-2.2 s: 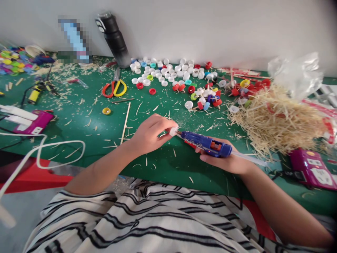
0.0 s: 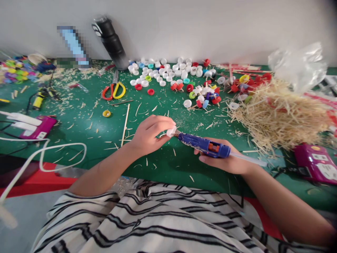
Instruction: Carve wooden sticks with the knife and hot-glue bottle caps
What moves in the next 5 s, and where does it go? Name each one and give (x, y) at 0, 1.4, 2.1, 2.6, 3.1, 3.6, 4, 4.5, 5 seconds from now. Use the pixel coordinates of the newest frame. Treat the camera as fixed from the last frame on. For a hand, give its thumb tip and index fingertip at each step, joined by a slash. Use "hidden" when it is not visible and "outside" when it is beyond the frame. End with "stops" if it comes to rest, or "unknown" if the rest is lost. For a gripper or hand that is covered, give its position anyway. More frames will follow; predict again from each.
blue hot glue gun: (205, 145) (205, 147) (205, 147) (205, 147) (219, 139) (225, 144) (219, 151) (211, 160) (210, 160)
white bottle cap: (171, 131) (171, 134) (171, 133) (172, 134) (172, 129) (176, 124) (176, 128) (173, 129) (172, 128)
left hand: (171, 134)/(176, 130) (174, 138)/(173, 134) (173, 137)/(173, 134) (174, 137)/(174, 136) (173, 135)/(173, 127) (180, 132)/(175, 124) (183, 140)/(174, 128) (180, 141)/(168, 130) (179, 137)/(165, 129)
right hand: (199, 161)/(196, 153) (202, 164)/(197, 159) (203, 162)/(197, 157) (204, 163)/(198, 158) (208, 153)/(205, 148) (210, 153)/(211, 150) unknown

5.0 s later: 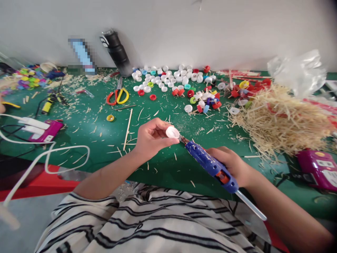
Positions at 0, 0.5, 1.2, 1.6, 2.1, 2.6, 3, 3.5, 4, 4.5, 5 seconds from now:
blue hot glue gun: (210, 164) (210, 161) (220, 143) (221, 145) (216, 148) (211, 149) (204, 151) (203, 150) (215, 145) (220, 135) (222, 137)
white bottle cap: (172, 133) (165, 125) (158, 82) hidden hidden hidden hidden hidden hidden hidden hidden
turquoise bottle cap: (153, 72) (153, 72) (153, 72) (153, 72) (153, 72) (153, 72) (153, 72) (153, 72) (153, 72) (152, 69) (159, 80)
left hand: (179, 142)/(166, 133) (173, 133)/(160, 124) (161, 87)/(159, 83) (162, 77)/(163, 81) (167, 79)/(169, 75) (169, 84)/(170, 80) (165, 82)/(169, 79) (142, 73)/(142, 65) (152, 72)/(147, 71) (159, 71)/(148, 71) (156, 82)/(156, 81)
right hand: (207, 177)/(198, 162) (207, 170)/(200, 158) (210, 153)/(212, 149) (211, 155)/(211, 148) (210, 157)/(207, 148) (209, 158)/(206, 149) (206, 157)/(200, 150) (203, 158)/(197, 150) (203, 155)/(206, 149) (205, 146)/(208, 141) (208, 147)/(210, 143)

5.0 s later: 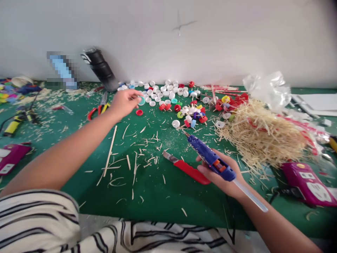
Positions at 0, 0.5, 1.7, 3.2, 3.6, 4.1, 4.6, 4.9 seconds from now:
blue hot glue gun: (210, 157) (203, 160) (202, 159) (205, 171) (210, 174) (211, 181) (212, 184) (212, 185)
turquoise bottle cap: (141, 100) (149, 149) (155, 157) (156, 160) (153, 162) (158, 168) stops
left hand: (141, 99)/(142, 96) (154, 150)/(159, 142) (160, 159)/(164, 151) (155, 162)/(161, 154) (157, 168)/(159, 154) (161, 180)/(162, 161) stops
right hand: (197, 169)/(199, 163) (193, 171)/(195, 168) (190, 172)/(192, 166) (194, 184)/(192, 177) (198, 189)/(194, 182) (201, 197)/(194, 190) (201, 198)/(195, 193) (201, 197)/(196, 195)

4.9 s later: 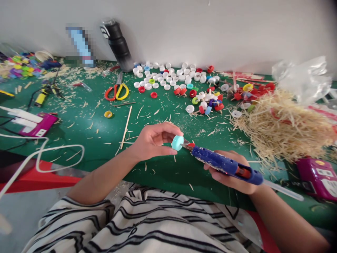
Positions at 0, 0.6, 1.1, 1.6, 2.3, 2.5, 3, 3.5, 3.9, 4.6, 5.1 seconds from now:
blue hot glue gun: (225, 164) (234, 162) (220, 167) (219, 167) (220, 173) (219, 173) (217, 170) (217, 165) stops
left hand: (175, 156)/(182, 136) (175, 155)/(175, 136) (177, 154)/(172, 137) (176, 157)/(175, 138) (172, 139)/(179, 151) (174, 142)/(181, 149) (174, 145)/(182, 145) (175, 143)/(184, 140) stops
right hand: (211, 175)/(208, 171) (217, 175)/(211, 170) (210, 177)/(205, 173) (209, 177)/(205, 172) (209, 181)/(206, 175) (209, 182)/(204, 175) (207, 179)/(203, 172) (207, 173)/(203, 168) stops

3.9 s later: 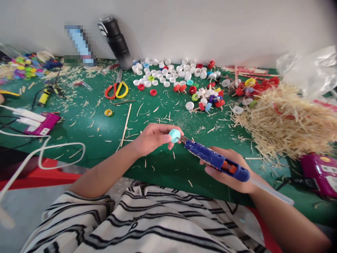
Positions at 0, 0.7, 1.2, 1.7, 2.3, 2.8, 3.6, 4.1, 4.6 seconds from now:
left hand: (174, 138)/(182, 135) (174, 138)/(182, 135) (174, 140)/(181, 136) (175, 140)/(181, 136) (174, 140)/(180, 135) (172, 141)/(180, 135) (172, 144)/(179, 134) stops

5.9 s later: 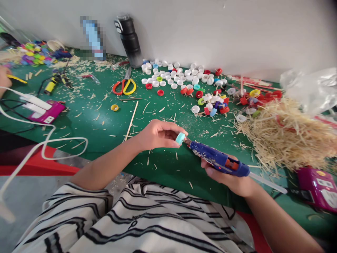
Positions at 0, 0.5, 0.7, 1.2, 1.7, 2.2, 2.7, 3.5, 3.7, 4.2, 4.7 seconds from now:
blue hot glue gun: (218, 159) (220, 151) (219, 149) (208, 149) stops
turquoise bottle cap: (180, 138) (181, 138) (183, 138) (183, 141) (182, 144) (189, 140) (189, 140) (183, 142) stops
left hand: (179, 148)/(187, 135) (180, 148)/(189, 134) (181, 146)/(191, 133) (184, 149)/(194, 134) (184, 152)/(192, 138) (184, 159)/(192, 121) (184, 151)/(188, 131) (184, 150)/(188, 137) stops
right hand: (205, 170)/(203, 167) (212, 168)/(206, 166) (221, 160)/(206, 159) (210, 151)/(202, 155) (210, 151)/(203, 158) (213, 149)/(207, 157) stops

